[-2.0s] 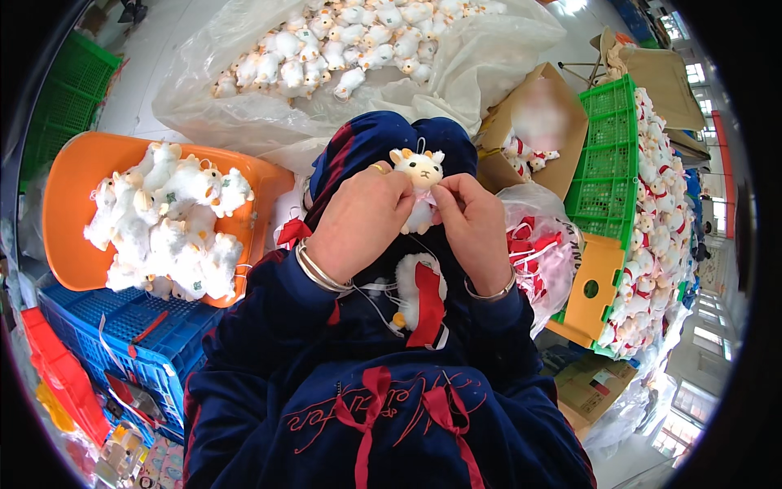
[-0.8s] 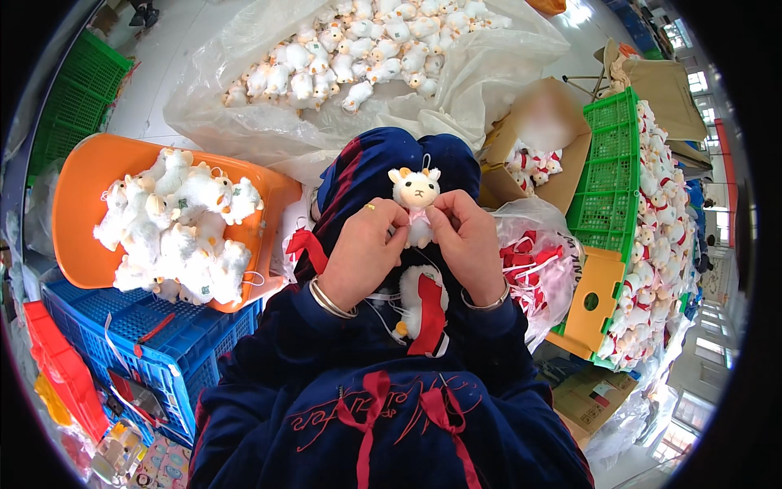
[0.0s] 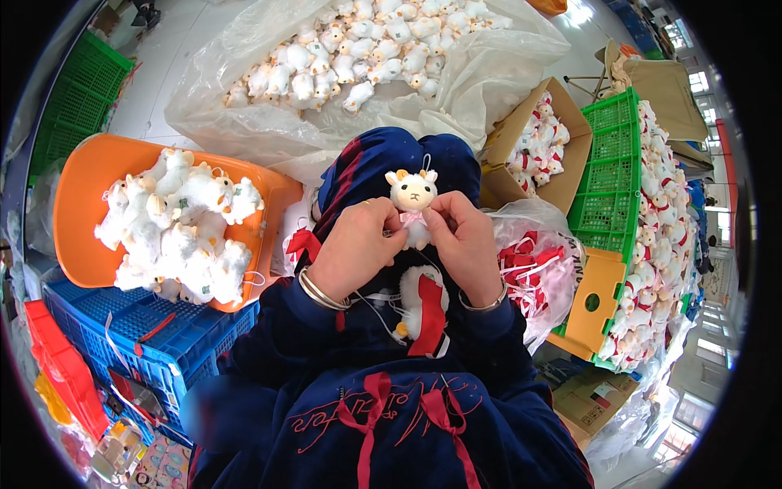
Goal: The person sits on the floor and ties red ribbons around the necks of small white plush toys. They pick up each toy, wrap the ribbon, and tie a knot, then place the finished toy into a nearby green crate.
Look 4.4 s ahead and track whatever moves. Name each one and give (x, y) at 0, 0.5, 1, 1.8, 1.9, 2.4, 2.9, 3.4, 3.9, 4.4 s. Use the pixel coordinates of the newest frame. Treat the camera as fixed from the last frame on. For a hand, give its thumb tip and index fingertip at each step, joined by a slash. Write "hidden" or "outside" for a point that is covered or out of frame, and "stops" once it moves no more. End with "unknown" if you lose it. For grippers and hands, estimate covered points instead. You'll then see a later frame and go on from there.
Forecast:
white plush sheep: (413, 205) (411, 206) (412, 204) (412, 205) (410, 205) (412, 206) (414, 205) (418, 204) (582, 130) hidden
red ribbon with pink bow: (413, 219) (410, 220) (414, 217) (418, 217) (418, 217) (416, 217) (414, 216) (417, 212) (578, 130) hidden
red ribbon with pink ends: (429, 314) (429, 314) (429, 314) (429, 314) (429, 314) (429, 314) (429, 314) (429, 314) (429, 314) (426, 342)
left hand: (404, 232)/(393, 231) (402, 232)/(390, 231) (404, 212)/(401, 219) (409, 212)/(401, 219) (412, 213)/(403, 219) (409, 224)/(394, 220) (402, 239)/(390, 219) (408, 237)/(395, 215) (383, 201)/(388, 184) (372, 212)/(379, 207)
right hand: (427, 212)/(430, 212) (424, 214)/(429, 214) (426, 210)/(428, 210) (430, 208)/(431, 211) (428, 208)/(429, 211) (438, 206)/(434, 205) (410, 249)/(434, 202) (417, 247)/(436, 210) (557, 205)/(573, 195) (429, 325)/(405, 303)

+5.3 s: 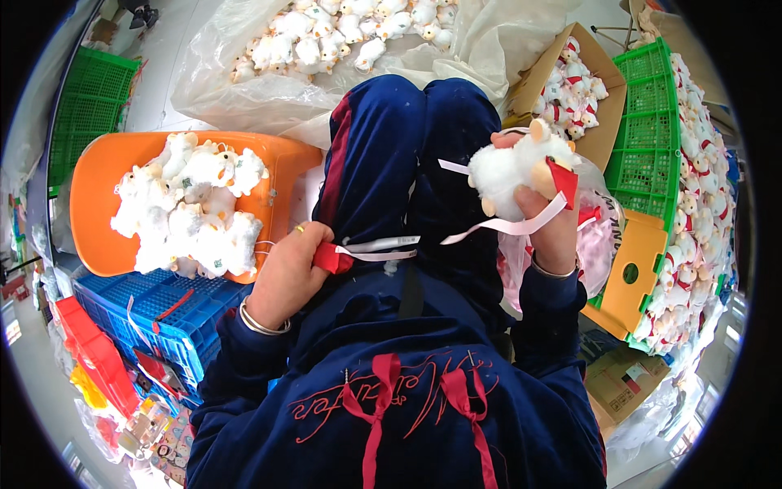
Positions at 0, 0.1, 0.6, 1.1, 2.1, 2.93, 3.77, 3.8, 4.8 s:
white plush sheep: (518, 171) (525, 163) (490, 162) (421, 174) (406, 211) (422, 224) (412, 210) (411, 211) (456, 245)
red ribbon with pink ends: (562, 185) (571, 175) (530, 180) (429, 183) (506, 135) (462, 174) (443, 184) (441, 181) (426, 215)
red ribbon with pink ends: (332, 258) (336, 253) (378, 262) (392, 268) stops
left hand: (327, 254)/(326, 235) (320, 235)/(323, 228) (368, 244)/(380, 191) (422, 196)/(423, 140) (408, 231)/(403, 172) (408, 242)/(410, 167) (395, 224)/(400, 160) (397, 226)/(400, 162) (400, 192)/(407, 183)
right hand: (517, 192)/(513, 137) (521, 185)/(518, 130) (477, 187)/(479, 123) (427, 205)/(437, 151) (519, 138)/(506, 137) (431, 204)/(431, 180) (451, 207)/(448, 188) (474, 197)/(475, 174) (469, 256)/(449, 201)

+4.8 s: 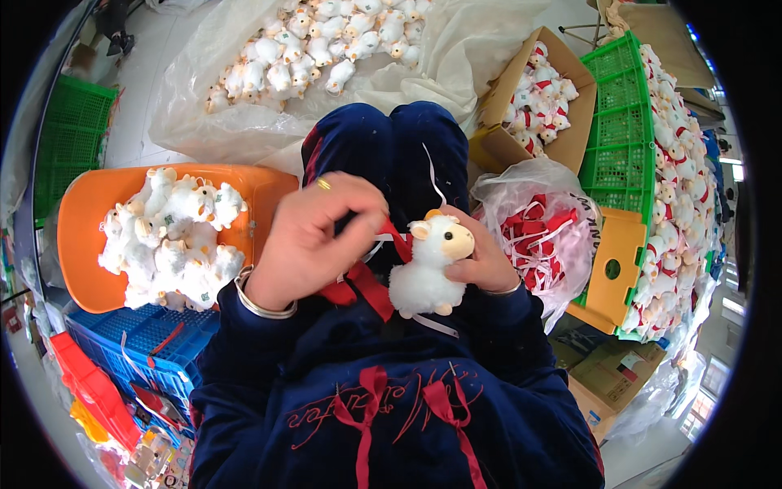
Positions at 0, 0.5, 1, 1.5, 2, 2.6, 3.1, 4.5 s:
white plush sheep: (431, 265) (439, 264) (427, 257) (422, 246) (401, 228) (398, 194) (394, 180) (414, 220)
red ribbon with pink ends: (398, 241) (412, 245) (398, 237) (417, 227) (434, 217) (433, 187) (426, 171) (389, 199)
left hand: (371, 222)/(377, 212) (395, 250)/(405, 236) (390, 244)/(395, 232) (389, 252)/(394, 233) (400, 242)/(387, 215) (398, 207)/(392, 180) (392, 195)/(375, 177) (381, 206)/(382, 196)
right hand: (445, 275)/(421, 223) (461, 283)/(430, 219) (434, 291)/(410, 225) (417, 276)/(409, 217) (421, 225)/(409, 200) (443, 190)/(446, 189) (434, 173)/(426, 165) (413, 256)/(409, 212)

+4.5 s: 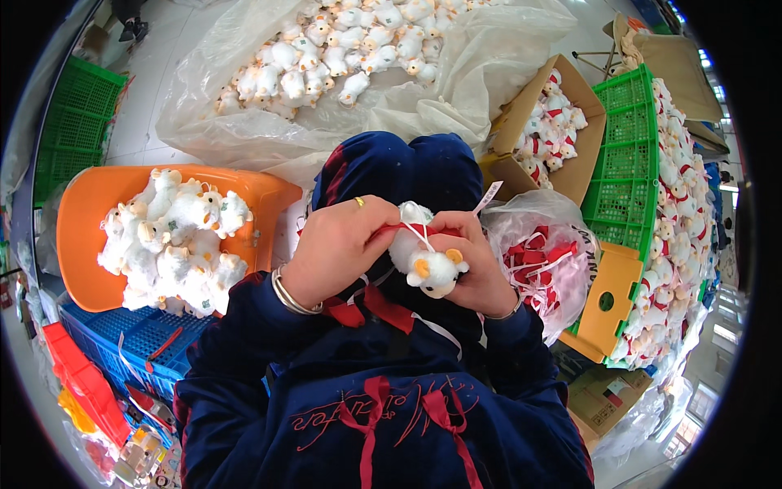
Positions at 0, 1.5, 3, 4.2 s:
white plush sheep: (424, 251) (407, 192) (412, 185) (415, 191)
red ribbon with pink ends: (401, 229) (438, 195) (439, 183) (421, 169)
left hand: (392, 235)/(395, 226) (420, 196)/(393, 187) (391, 179)/(379, 183) (416, 172)/(421, 157)
right hand: (419, 284)/(420, 244) (449, 203)/(445, 198) (427, 187)/(429, 179) (429, 185)/(425, 174)

